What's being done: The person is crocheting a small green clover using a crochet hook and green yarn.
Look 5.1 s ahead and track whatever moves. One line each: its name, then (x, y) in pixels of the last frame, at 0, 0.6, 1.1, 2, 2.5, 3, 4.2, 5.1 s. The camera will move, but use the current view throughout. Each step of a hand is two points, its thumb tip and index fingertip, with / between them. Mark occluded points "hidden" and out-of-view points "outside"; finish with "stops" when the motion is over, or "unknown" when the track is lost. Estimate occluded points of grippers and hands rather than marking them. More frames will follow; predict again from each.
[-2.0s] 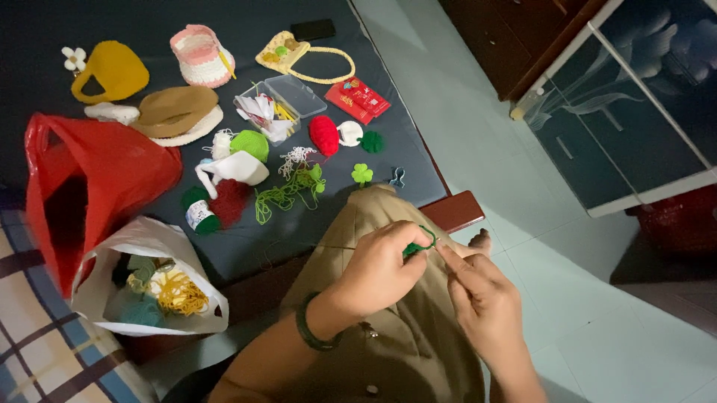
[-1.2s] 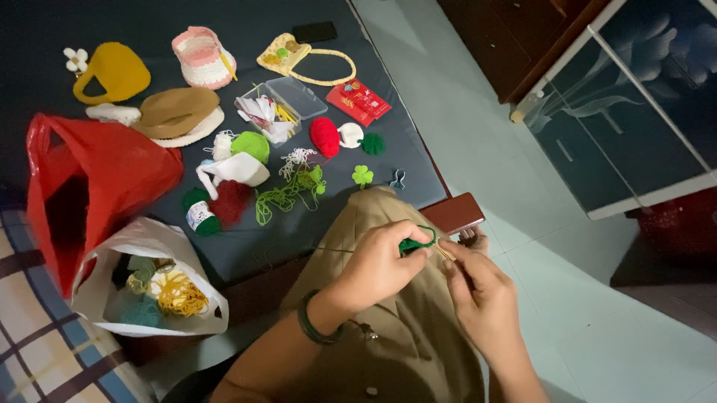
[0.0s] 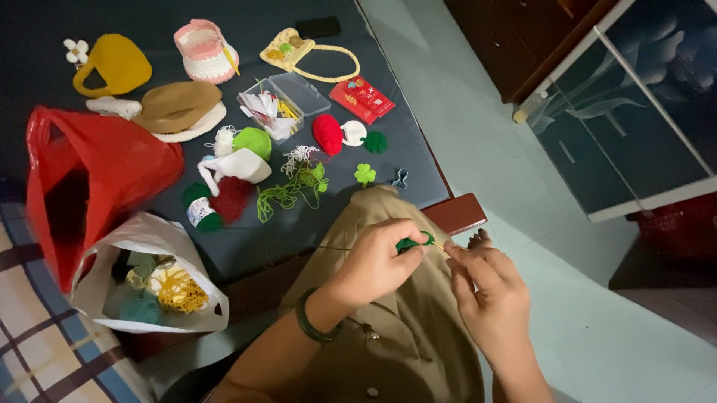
dark green crochet piece: (408, 243) (404, 239) (400, 238) (378, 231) (383, 242) (390, 249) (403, 260) (417, 245)
yellow crochet hook: hidden (382, 289) (392, 276) (394, 272) (413, 257) (425, 284) (434, 265) (438, 257)
small golden needle: (441, 250) (438, 248) (439, 251) (415, 220) (402, 203) stops
left hand: (417, 249)/(417, 251) (421, 247)/(421, 244) (426, 243)/(421, 250) (400, 231)/(399, 228) (407, 239)/(404, 235) (407, 253)/(414, 227) (413, 260)/(413, 255) (411, 257)/(422, 248)
right hand: (460, 264)/(450, 247) (460, 263)/(448, 249) (451, 266)/(441, 254) (429, 217)/(427, 205) (411, 266)/(418, 241) (429, 264)/(429, 230) (455, 272)/(434, 260) (438, 266)/(427, 256)

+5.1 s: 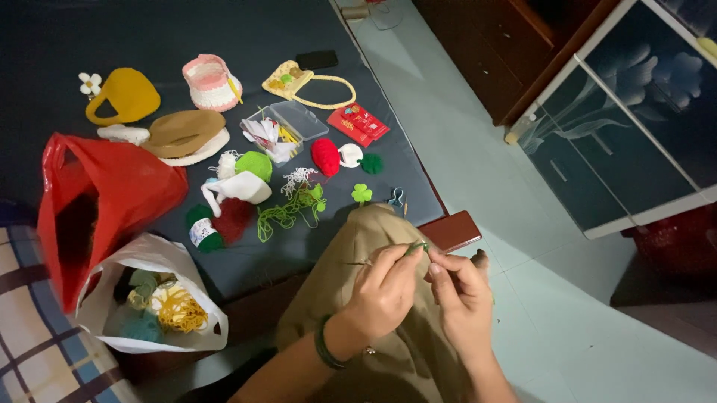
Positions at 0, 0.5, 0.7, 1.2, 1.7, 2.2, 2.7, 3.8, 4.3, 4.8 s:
dark green crochet piece: (416, 247) (401, 267) (401, 269) (422, 265) (425, 268) (397, 272) (399, 275) (415, 257) (401, 273) (404, 278)
left hand: (410, 259)/(420, 250) (406, 264)/(415, 246) (404, 267)/(416, 247) (410, 269)/(416, 268) (412, 272)/(419, 269) (411, 272)/(417, 267) (405, 277)/(406, 271) (409, 266)/(416, 260) (410, 268)/(417, 255) (407, 281)/(418, 268)
right hand: (436, 269)/(426, 260) (447, 272)/(431, 258) (459, 274)/(431, 258) (457, 284)/(432, 267) (451, 290)/(432, 273) (446, 283)/(430, 265) (447, 288)/(425, 273) (450, 283)/(431, 263) (445, 284)/(430, 266) (456, 288)/(433, 272)

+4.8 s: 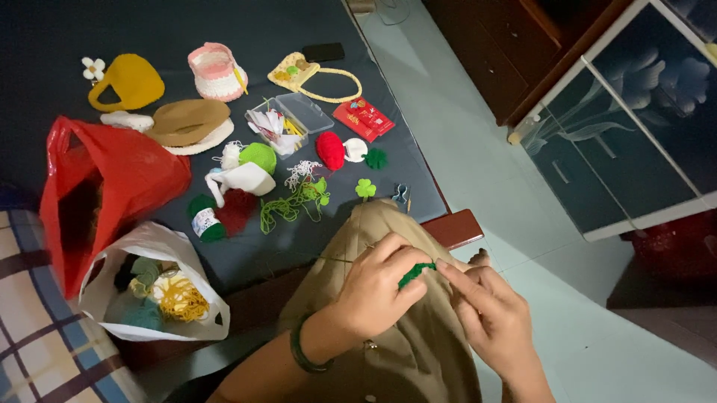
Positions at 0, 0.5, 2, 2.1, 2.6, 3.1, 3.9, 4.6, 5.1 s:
right hand: (465, 285)/(442, 268) (459, 286)/(441, 266) (459, 291)/(433, 271) (458, 290)/(432, 271) (449, 286)/(431, 267) (455, 285)/(439, 267) (458, 280)/(432, 261) (454, 287)/(434, 266) (458, 293)/(436, 278)

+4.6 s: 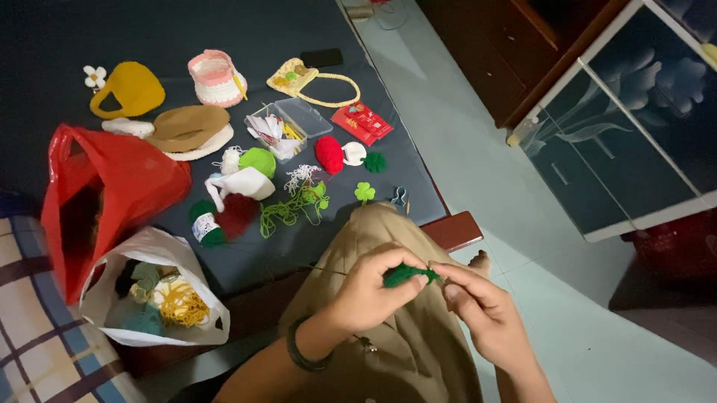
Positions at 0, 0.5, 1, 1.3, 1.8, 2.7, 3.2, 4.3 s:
dark green crochet piece: (404, 274) (402, 282) (404, 286) (408, 289) (423, 272) (401, 275) (410, 274) (410, 288)
left hand: (423, 276)/(426, 274) (415, 283)/(424, 271) (411, 285)/(424, 275) (413, 284)/(423, 273) (414, 272)/(419, 267) (420, 275)/(424, 268) (426, 278)/(425, 275) (409, 285)/(423, 276)

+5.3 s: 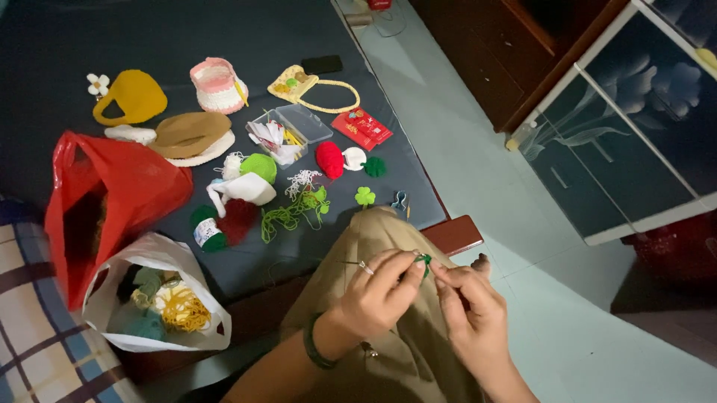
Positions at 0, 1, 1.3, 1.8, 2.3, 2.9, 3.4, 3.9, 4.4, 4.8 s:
dark green crochet piece: (425, 264) (418, 273) (420, 279) (408, 277) (416, 285) (416, 288) (417, 278) (418, 252) (405, 265) (412, 269)
yellow crochet hook: hidden (452, 283) (452, 286) (441, 285) (437, 288) (435, 291) (441, 287) (446, 282) (451, 277) (447, 282)
left hand: (418, 270)/(418, 265) (422, 273)/(428, 270) (426, 282)/(423, 283) (419, 293)/(422, 253) (407, 268)/(421, 262) (407, 270)/(419, 260) (407, 266)/(417, 256) (416, 255)/(417, 243) (406, 263)/(411, 226) (411, 268)/(420, 232)
right hand: (442, 284)/(432, 271) (455, 290)/(437, 273) (457, 288)/(429, 270) (449, 287)/(423, 277) (446, 289)/(422, 281) (450, 298)/(421, 282) (448, 293)/(421, 272) (434, 266)/(425, 252) (467, 282)/(432, 264) (451, 288)/(428, 267)

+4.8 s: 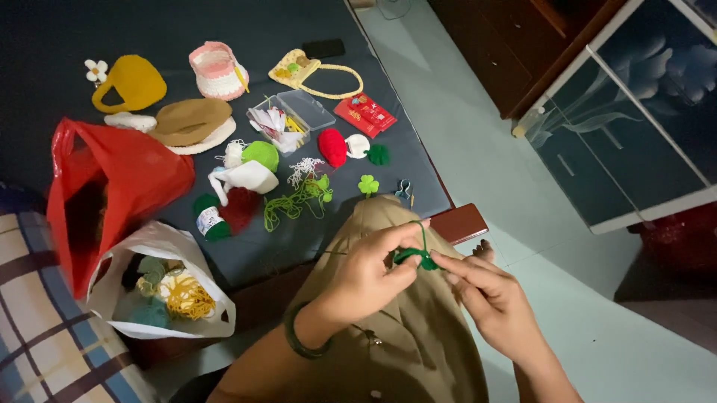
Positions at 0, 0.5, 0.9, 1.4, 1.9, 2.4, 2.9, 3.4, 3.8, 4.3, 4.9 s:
left hand: (413, 258)/(423, 221) (427, 262)/(432, 231) (430, 268)/(439, 233) (425, 275)/(442, 239) (425, 273)/(438, 235) (418, 275)/(438, 235) (419, 278)/(438, 234) (422, 275)/(435, 230) (423, 276)/(436, 229) (423, 278)/(435, 231) (422, 279)/(436, 237)
right hand: (455, 278)/(431, 257) (457, 277)/(443, 253) (458, 276)/(444, 252) (456, 275)/(440, 262) (453, 277)/(438, 267) (453, 278)/(436, 275) (459, 280)/(439, 274) (457, 280)/(434, 264) (458, 281)/(438, 268) (456, 280)/(430, 263) (460, 284)/(432, 271)

